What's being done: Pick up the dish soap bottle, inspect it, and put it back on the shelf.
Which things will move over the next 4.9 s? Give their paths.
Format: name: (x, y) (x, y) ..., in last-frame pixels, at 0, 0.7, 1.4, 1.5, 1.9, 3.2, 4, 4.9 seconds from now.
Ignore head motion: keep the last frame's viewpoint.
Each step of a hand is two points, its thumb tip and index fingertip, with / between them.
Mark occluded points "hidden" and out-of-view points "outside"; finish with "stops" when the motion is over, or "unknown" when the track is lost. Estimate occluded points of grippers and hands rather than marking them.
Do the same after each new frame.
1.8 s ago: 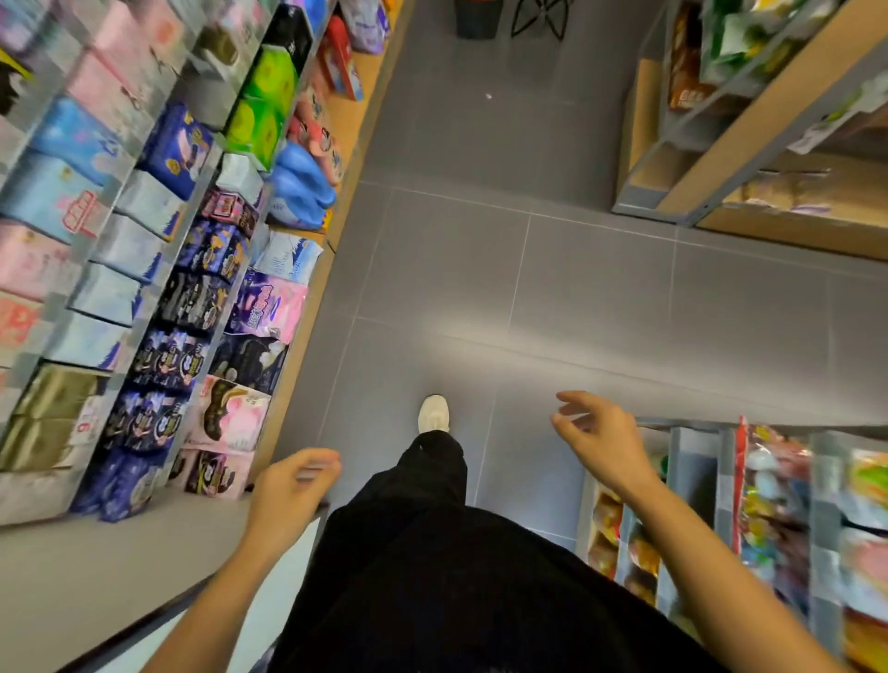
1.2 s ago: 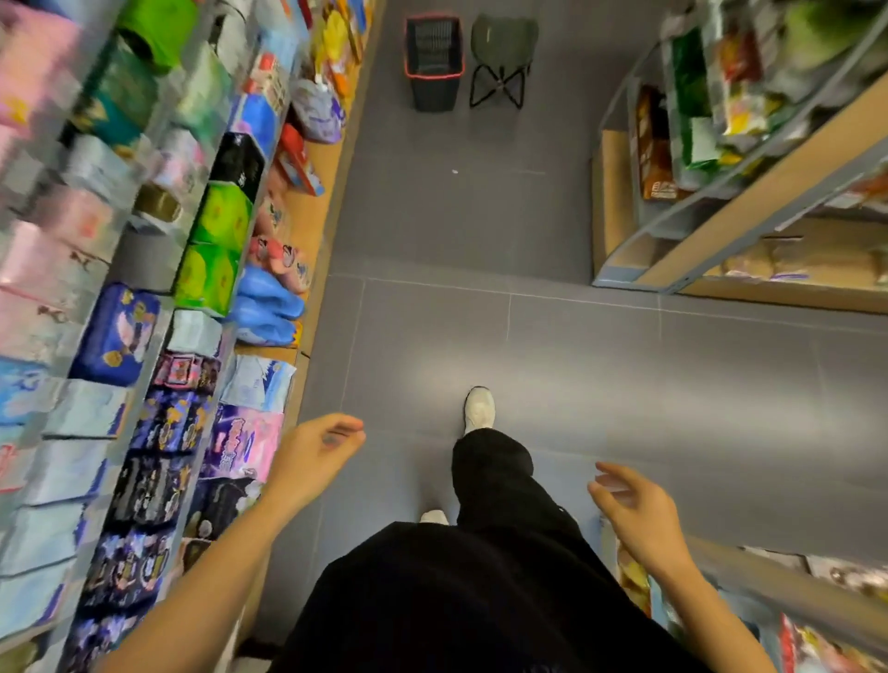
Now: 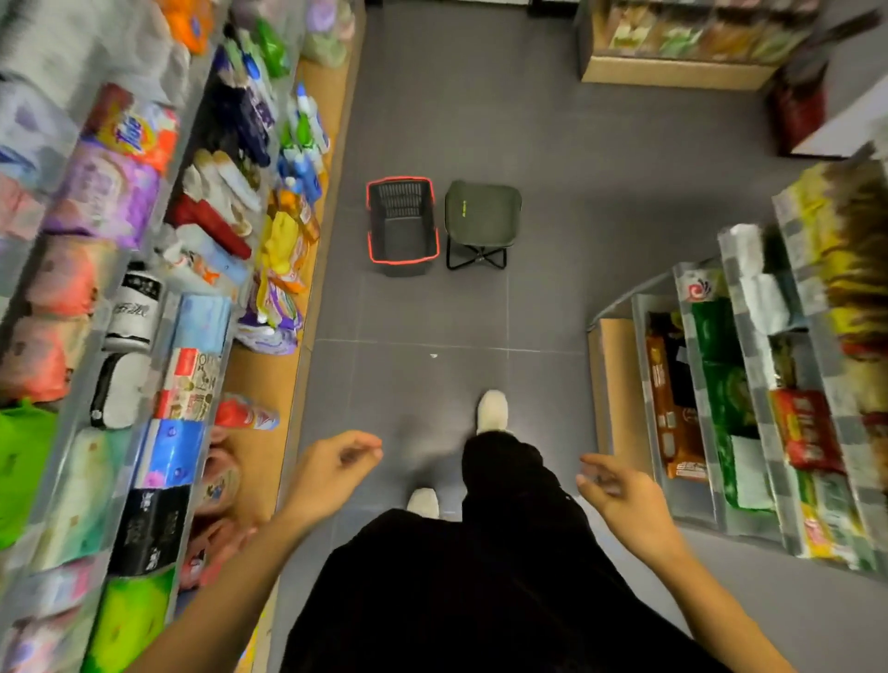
orange pump bottle of dish soap: hidden (297, 215) (297, 215) (297, 215) (297, 215) (305, 193) (348, 179) (380, 180)
left hand: (377, 460)/(382, 451) (394, 214)/(396, 206) (365, 45)/(364, 42) (364, 36)/(364, 39) (356, 38)/(355, 40) (337, 179)/(304, 184) (366, 157)/(346, 155) (375, 157)/(359, 154)
right hand: (579, 482)/(580, 462) (542, 150)/(540, 147) outside outside outside (303, 156)/(294, 156) (353, 137)/(340, 127) (390, 160)/(364, 158)

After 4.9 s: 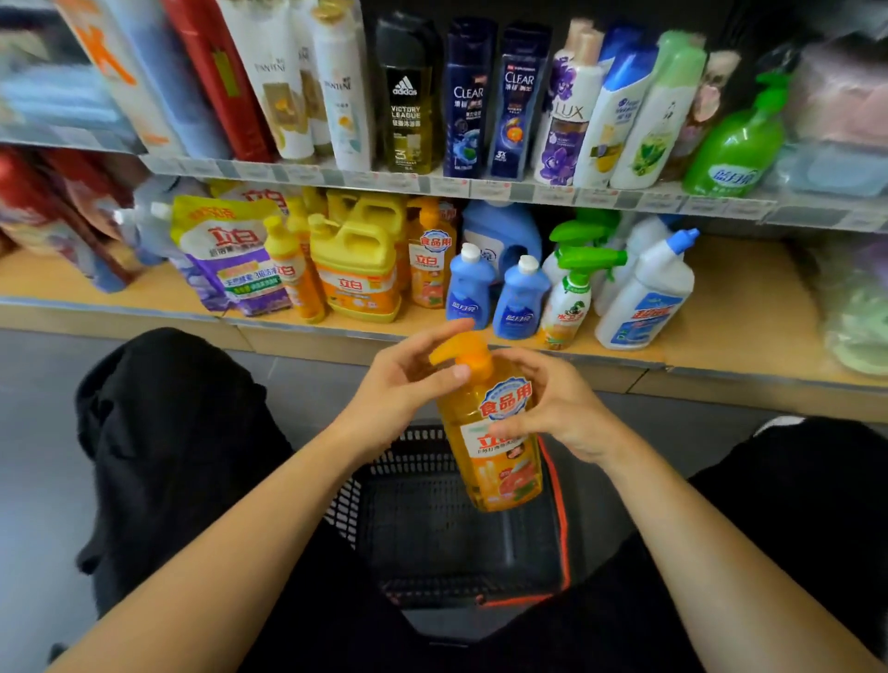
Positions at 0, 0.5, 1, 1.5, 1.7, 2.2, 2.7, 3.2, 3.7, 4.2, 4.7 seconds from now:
orange pump bottle of dish soap: (490, 427) (453, 404) (476, 451) (486, 424) (481, 416) (466, 427) (467, 419) (481, 384) (458, 340) (490, 356) (499, 389)
left hand: (465, 369)/(469, 326) (448, 387)/(437, 371) (452, 416)/(476, 381) (443, 338)/(457, 328) (434, 340)/(453, 321) (430, 335)/(444, 315) (422, 333)/(432, 307) (471, 428)/(467, 397) (448, 347)/(468, 356) (441, 335)/(481, 403) (459, 370)/(469, 337)
right hand: (487, 428)/(480, 352) (439, 448)/(449, 363) (467, 463)/(459, 380) (477, 422)/(483, 352) (477, 401)/(478, 344) (475, 404)/(462, 357) (463, 393)/(467, 348) (512, 326)/(509, 324) (479, 421)/(474, 341) (485, 398)/(504, 322) (494, 396)/(505, 330)

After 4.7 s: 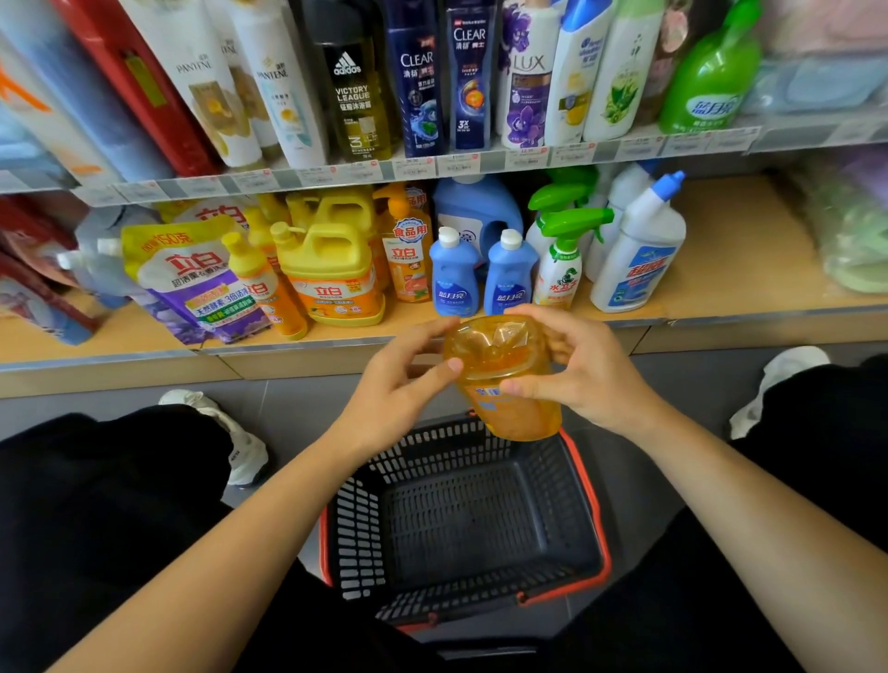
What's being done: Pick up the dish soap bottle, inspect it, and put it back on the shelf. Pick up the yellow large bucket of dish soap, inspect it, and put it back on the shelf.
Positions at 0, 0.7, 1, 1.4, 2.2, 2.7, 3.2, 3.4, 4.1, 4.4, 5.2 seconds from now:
orange pump bottle of dish soap: (505, 375) (492, 397) (476, 422) (483, 414) (512, 352) (502, 344) (426, 353) (389, 366) (358, 412) (361, 419) (361, 419)
large yellow jug of dish soap: (330, 273) (330, 273) (330, 273) (330, 273) (330, 273) (330, 273) (330, 273) (330, 273) (321, 278) (340, 284) (482, 360)
left hand: (459, 363)/(464, 325) (474, 374)/(465, 345) (480, 381)/(465, 362) (462, 379)/(463, 350) (458, 464)/(461, 428) (423, 375)/(423, 387) (392, 295)/(392, 314) (380, 325)/(374, 340) (338, 391)/(326, 406) (315, 331)/(305, 336) (441, 346)/(444, 312)
right hand: (503, 385)/(502, 310) (494, 405)/(484, 323) (469, 429)/(454, 348) (473, 421)/(463, 350) (557, 291)/(560, 288) (568, 325)/(563, 326) (485, 356)/(485, 371) (453, 332)/(453, 335) (317, 253)/(335, 249) (328, 250)/(341, 251) (484, 333)/(495, 318)

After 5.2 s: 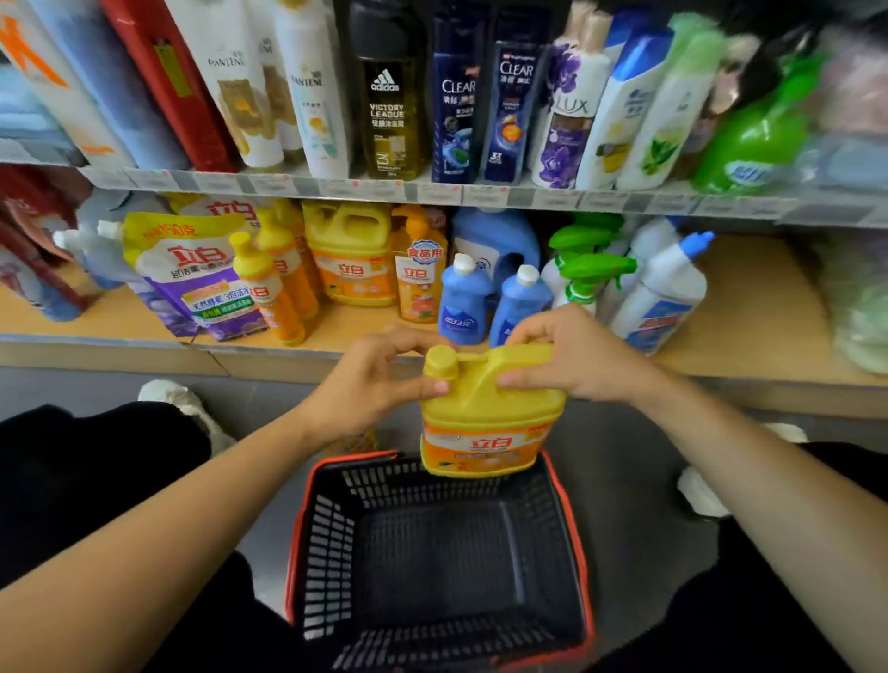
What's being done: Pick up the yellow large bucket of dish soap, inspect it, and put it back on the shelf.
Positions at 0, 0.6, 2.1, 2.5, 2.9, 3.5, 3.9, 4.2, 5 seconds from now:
large yellow jug of dish soap: (488, 411) (537, 411) (496, 400) (501, 391) (506, 345) (479, 311) (467, 349) (469, 363) (474, 356)
left hand: (446, 390)/(454, 353) (496, 410)/(498, 380) (475, 357)/(487, 347) (452, 339)/(465, 293) (453, 399)/(455, 356) (439, 313)/(419, 276) (482, 371)/(466, 284) (484, 365)/(473, 304) (472, 361)/(476, 326)
right hand: (494, 382)/(507, 367) (528, 393)/(547, 372) (485, 379)/(510, 359) (500, 357)/(526, 353) (555, 301)/(566, 302) (571, 290)/(569, 292) (479, 386)/(484, 308) (477, 397)/(481, 319) (477, 387)/(488, 313)

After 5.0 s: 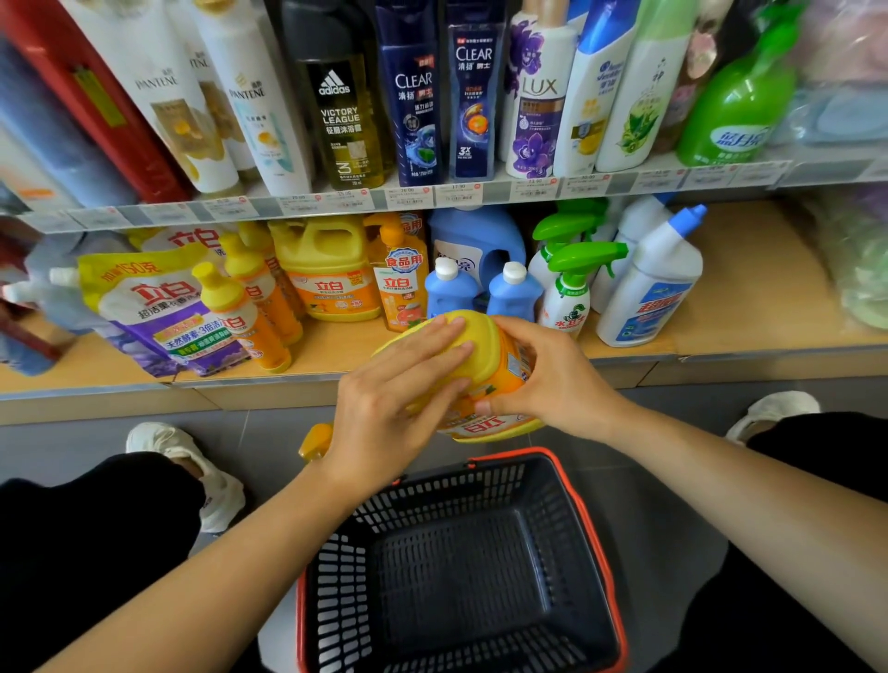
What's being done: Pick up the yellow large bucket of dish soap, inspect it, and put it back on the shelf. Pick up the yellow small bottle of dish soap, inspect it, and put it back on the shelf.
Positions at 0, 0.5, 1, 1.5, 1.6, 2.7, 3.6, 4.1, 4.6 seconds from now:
large yellow jug of dish soap: (465, 372) (465, 375) (480, 362) (479, 350) (478, 342) (432, 400) (417, 421) (407, 418) (403, 428)
black shopping basket with red rim: (461, 569) (461, 569) (461, 569) (461, 569) (461, 569) (459, 588) (452, 586) (420, 555) (420, 555)
left hand: (462, 378)/(461, 340) (443, 341)/(415, 341) (419, 350)/(430, 317) (405, 377)/(395, 344) (426, 397)/(411, 370) (429, 377)/(404, 370) (408, 412)/(408, 389) (258, 295)/(203, 283) (231, 284)/(226, 285)
right hand: (472, 403)/(474, 321) (481, 411)/(483, 322) (482, 386)/(491, 308) (499, 349)/(506, 301) (502, 340)/(508, 295) (499, 469)/(498, 458) (490, 468)/(496, 477) (418, 425)/(420, 404) (277, 375)/(301, 307)

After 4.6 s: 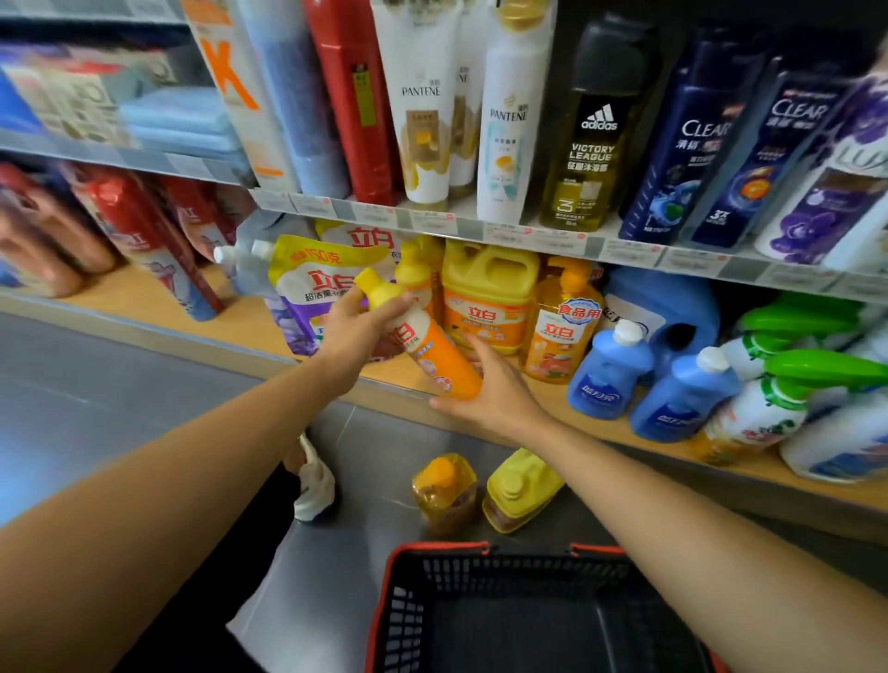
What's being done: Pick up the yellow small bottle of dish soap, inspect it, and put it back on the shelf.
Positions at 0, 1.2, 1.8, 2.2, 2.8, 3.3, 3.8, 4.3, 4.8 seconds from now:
small yellow bottle of dish soap with orange label: (420, 337) (607, 461) (595, 427) (599, 411) (641, 456) (631, 497) (633, 490) (631, 502) (659, 558)
left hand: (410, 296)/(399, 294) (596, 377)/(583, 366) (578, 363)/(563, 344) (572, 364)/(551, 339) (637, 408)/(614, 383) (605, 372)/(621, 330) (615, 365)/(614, 318) (618, 373)/(619, 329) (659, 411)/(668, 385)
right hand: (427, 401)/(461, 334) (600, 525)/(606, 484) (628, 485)/(616, 461) (652, 451)/(596, 460) (596, 489)/(624, 415) (598, 523)/(582, 461) (580, 506)/(587, 447) (593, 491)/(580, 434) (585, 519)/(571, 470)

